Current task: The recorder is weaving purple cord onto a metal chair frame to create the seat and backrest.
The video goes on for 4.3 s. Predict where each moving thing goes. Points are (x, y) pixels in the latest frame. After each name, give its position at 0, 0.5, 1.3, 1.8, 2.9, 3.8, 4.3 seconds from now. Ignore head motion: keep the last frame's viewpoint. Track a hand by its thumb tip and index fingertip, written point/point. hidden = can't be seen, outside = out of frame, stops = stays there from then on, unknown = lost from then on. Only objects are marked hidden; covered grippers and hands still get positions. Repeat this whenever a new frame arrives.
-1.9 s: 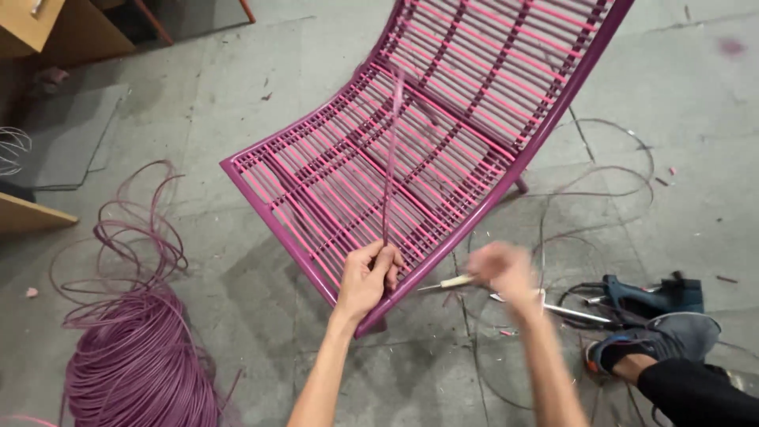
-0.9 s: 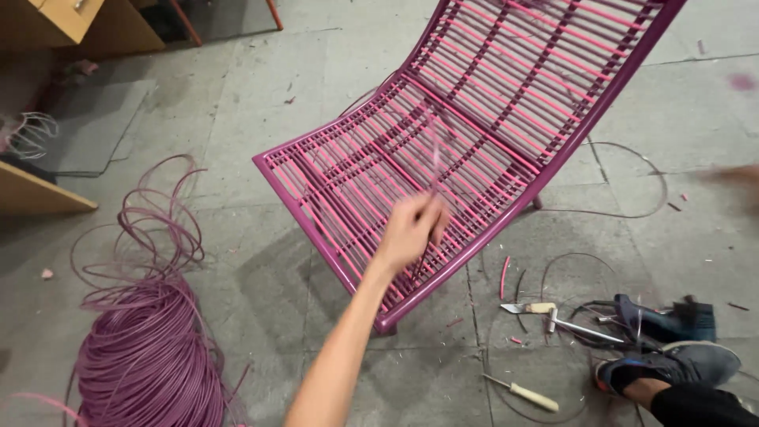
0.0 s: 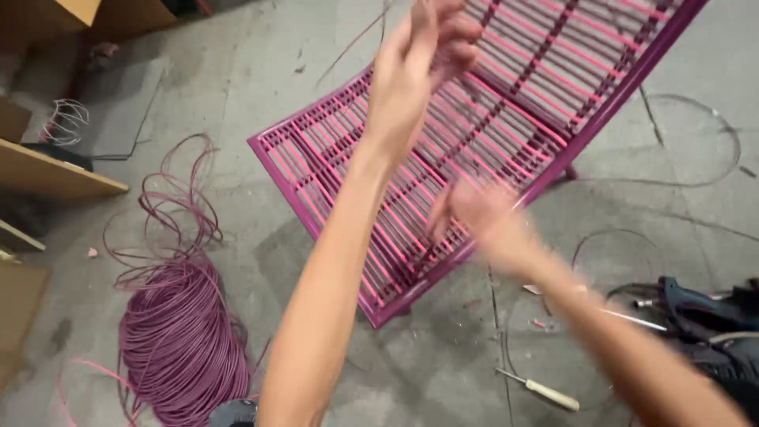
long purple cord strand: (457, 160) (433, 145) (523, 143) (430, 182) (447, 244) (416, 237) (407, 230)
left hand: (432, 39)/(463, 48) (434, 20)/(462, 36) (465, 190)/(472, 203) (400, 22)/(398, 36) (383, 224)/(390, 217) (401, 293)/(402, 278) (403, 288)/(394, 265)
right hand: (457, 201)/(443, 209) (450, 205)/(444, 229) outside (416, 231)/(411, 252) (443, 282)/(437, 281) (422, 250)/(413, 260) (416, 219)/(407, 227)

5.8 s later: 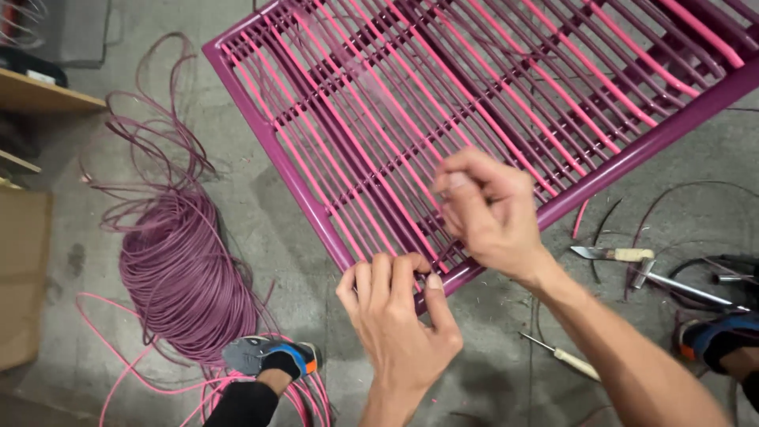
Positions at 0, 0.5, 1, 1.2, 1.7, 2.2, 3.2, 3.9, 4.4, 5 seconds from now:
long purple cord strand: (436, 196) (466, 173) (463, 154) (439, 154) (430, 173) (406, 225) (464, 273) (454, 285) (473, 325) (476, 307)
left hand: (434, 281)/(426, 272) (439, 293)/(452, 273) (455, 301)/(466, 280) (452, 298)/(461, 275) (434, 299)/(437, 272) (433, 297)/(437, 278) (449, 326)/(448, 293) (452, 334)/(452, 298) (439, 310)/(442, 279) (441, 296)/(442, 276)
right hand: (451, 177)/(441, 185) (473, 160)/(461, 178) (467, 153)/(455, 169) (442, 164)/(437, 173) (423, 178)/(417, 186) (469, 243)/(463, 240) (469, 290)/(460, 286) (444, 311)/(453, 285) (488, 344)/(481, 340) (490, 314)/(485, 303)

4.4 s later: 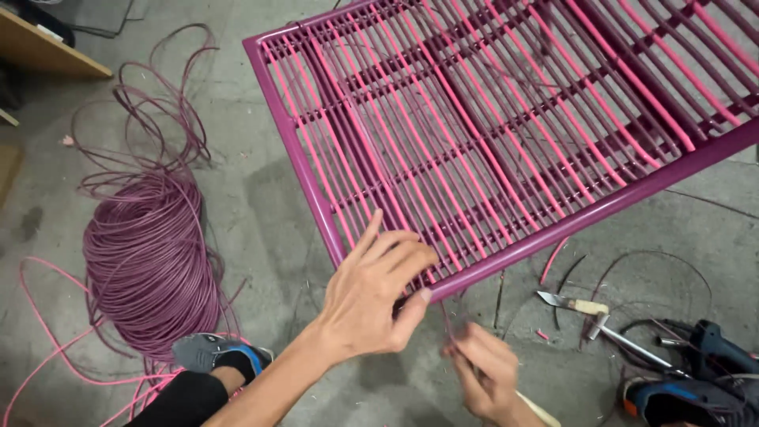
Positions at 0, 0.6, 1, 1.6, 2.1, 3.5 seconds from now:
long purple cord strand: (448, 326) (454, 310) (441, 279) (441, 275) (445, 273) (434, 241)
left hand: (424, 303)/(432, 275) (430, 289)/(434, 270) (432, 296)/(436, 272) (431, 287)/(433, 267) (432, 280)/(429, 268) (440, 279)/(446, 260)
right hand: (454, 352)/(449, 347) (462, 322)/(458, 312) (448, 281)/(443, 275) (451, 271)/(466, 248) (449, 291)/(467, 267) (430, 242)/(422, 259)

